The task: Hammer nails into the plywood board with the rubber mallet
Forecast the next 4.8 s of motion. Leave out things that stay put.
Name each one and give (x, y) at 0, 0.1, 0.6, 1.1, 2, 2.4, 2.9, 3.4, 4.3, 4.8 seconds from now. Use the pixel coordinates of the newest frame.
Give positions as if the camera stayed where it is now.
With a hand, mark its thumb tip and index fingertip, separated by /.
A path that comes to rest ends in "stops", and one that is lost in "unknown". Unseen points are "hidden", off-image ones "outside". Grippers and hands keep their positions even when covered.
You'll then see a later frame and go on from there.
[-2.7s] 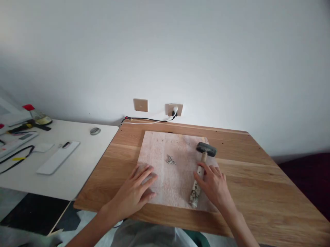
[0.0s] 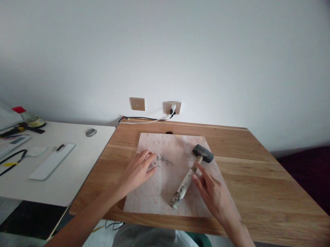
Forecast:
rubber mallet: (192, 172) (191, 172) (196, 176) (209, 176) (215, 176) (218, 159) (218, 159) (214, 160) stops
small steel nail: hidden hidden hidden hidden (181, 142) (194, 141) (197, 141) (197, 142) (197, 139) (196, 139)
left hand: (155, 166)/(157, 157) (159, 166)/(160, 152) (182, 174)/(183, 159) (172, 162)/(176, 153) (179, 147)/(184, 145) (191, 145)/(195, 144) (194, 143)/(197, 142) (195, 144)/(197, 145) (194, 143)/(198, 139) (195, 143)/(199, 137)
right hand: (195, 176)/(193, 165) (187, 172)/(185, 167) (191, 171)/(190, 173) (205, 173)/(211, 162) (208, 170)/(206, 172) (212, 156)/(211, 150) (209, 151)/(208, 153) (205, 151)/(205, 151) (209, 148)/(210, 150) (208, 147)/(207, 149)

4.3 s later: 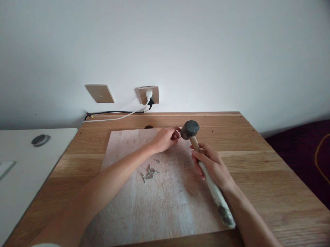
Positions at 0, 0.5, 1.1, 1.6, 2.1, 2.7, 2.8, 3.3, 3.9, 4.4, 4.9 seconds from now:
rubber mallet: (203, 165) (202, 166) (203, 166) (207, 162) (205, 163) (204, 167) (211, 164) (209, 164) (204, 164) stops
small steel nail: (157, 161) (157, 161) (157, 161) (157, 161) (157, 161) (157, 161) (157, 161) (157, 161) (157, 161) (163, 147) (169, 134)
left hand: (177, 139)/(182, 134) (178, 140)/(184, 131) (176, 139)/(182, 131) (179, 140)/(183, 132) (179, 140)/(183, 133) (179, 140)/(182, 132) (179, 141)/(182, 132) (179, 141)/(183, 132) (180, 142)/(183, 132) (157, 164)/(163, 160) (168, 136)/(171, 136)
right hand: (192, 150)/(195, 151) (190, 150)/(192, 150) (189, 153)/(188, 149) (197, 152)/(197, 153) (193, 153)/(192, 155) (193, 154)/(196, 158) (199, 151)/(198, 151) (197, 152)/(198, 155) (191, 151)/(197, 158) (189, 151)/(193, 152) (189, 151)/(190, 147)

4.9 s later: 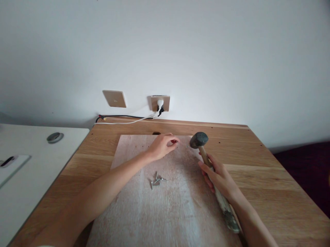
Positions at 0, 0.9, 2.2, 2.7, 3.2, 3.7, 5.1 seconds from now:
rubber mallet: (211, 174) (210, 173) (200, 176) (199, 177) (202, 176) (205, 175) (201, 175)
left hand: (176, 143)/(179, 143) (177, 147)/(181, 142) (176, 147)/(181, 141) (175, 146)/(181, 141) (174, 148)/(179, 142) (166, 184)/(162, 179) (169, 148)/(172, 148)
right hand: (197, 160)/(198, 156) (201, 159)/(201, 161) (190, 164)/(192, 171) (188, 167)/(192, 172) (191, 163)/(195, 171) (195, 162)/(198, 169) (192, 162)/(195, 171)

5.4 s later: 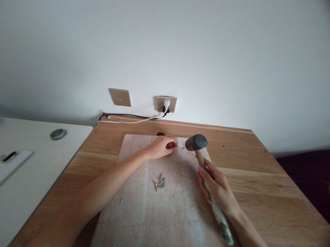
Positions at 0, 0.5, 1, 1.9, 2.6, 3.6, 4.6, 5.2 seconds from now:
rubber mallet: (207, 180) (196, 178) (196, 179) (195, 181) (194, 180) (201, 186) (203, 201) (204, 201)
left hand: (172, 149)/(176, 148) (171, 149)/(178, 145) (172, 149)/(180, 142) (169, 149)/(179, 143) (172, 149)/(178, 142) (161, 167)/(169, 168) (166, 147)/(169, 147) (165, 147)/(167, 149)
right hand: (198, 166)/(201, 175) (186, 164)/(189, 171) (185, 166)/(188, 174) (183, 167)/(186, 175) (184, 167)/(184, 170) (188, 177)/(184, 169) (194, 197)/(200, 210) (195, 198)/(200, 212)

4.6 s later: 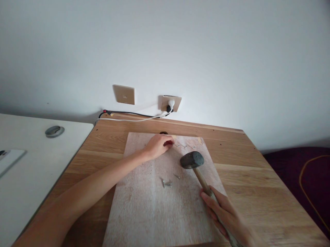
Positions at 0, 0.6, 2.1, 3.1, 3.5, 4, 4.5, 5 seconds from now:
rubber mallet: (208, 194) (209, 194) (194, 174) (210, 193) (208, 192) (206, 192) (192, 173) (188, 172)
small steel nail: (177, 176) (177, 176) (177, 176) (169, 151) (166, 142) (166, 143) (166, 141) (162, 141)
left hand: (170, 145)/(174, 146) (170, 145)/(172, 147) (168, 147)/(174, 142) (179, 170)/(181, 173) (165, 145)/(166, 146) (164, 146)/(165, 147) (163, 146)/(167, 141) (161, 146)/(167, 141)
right hand: (201, 191)/(205, 203) (202, 192)/(205, 205) (189, 170)/(185, 168) (206, 189)/(200, 186) (205, 190)/(199, 186) (204, 189)/(197, 185) (186, 167)/(181, 166) (181, 167)/(177, 167)

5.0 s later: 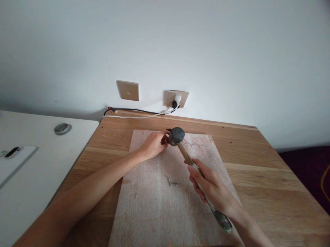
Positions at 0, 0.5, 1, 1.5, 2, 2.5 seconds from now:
rubber mallet: (195, 172) (208, 183) (210, 193) stops
left hand: (166, 144)/(172, 138) (168, 153)/(173, 147) (167, 181)/(165, 184) (166, 163)/(173, 161) (166, 147)/(170, 149) (163, 143)/(165, 143)
right hand: (188, 166)/(183, 165) (202, 180)/(195, 174) (206, 193)/(199, 185) stops

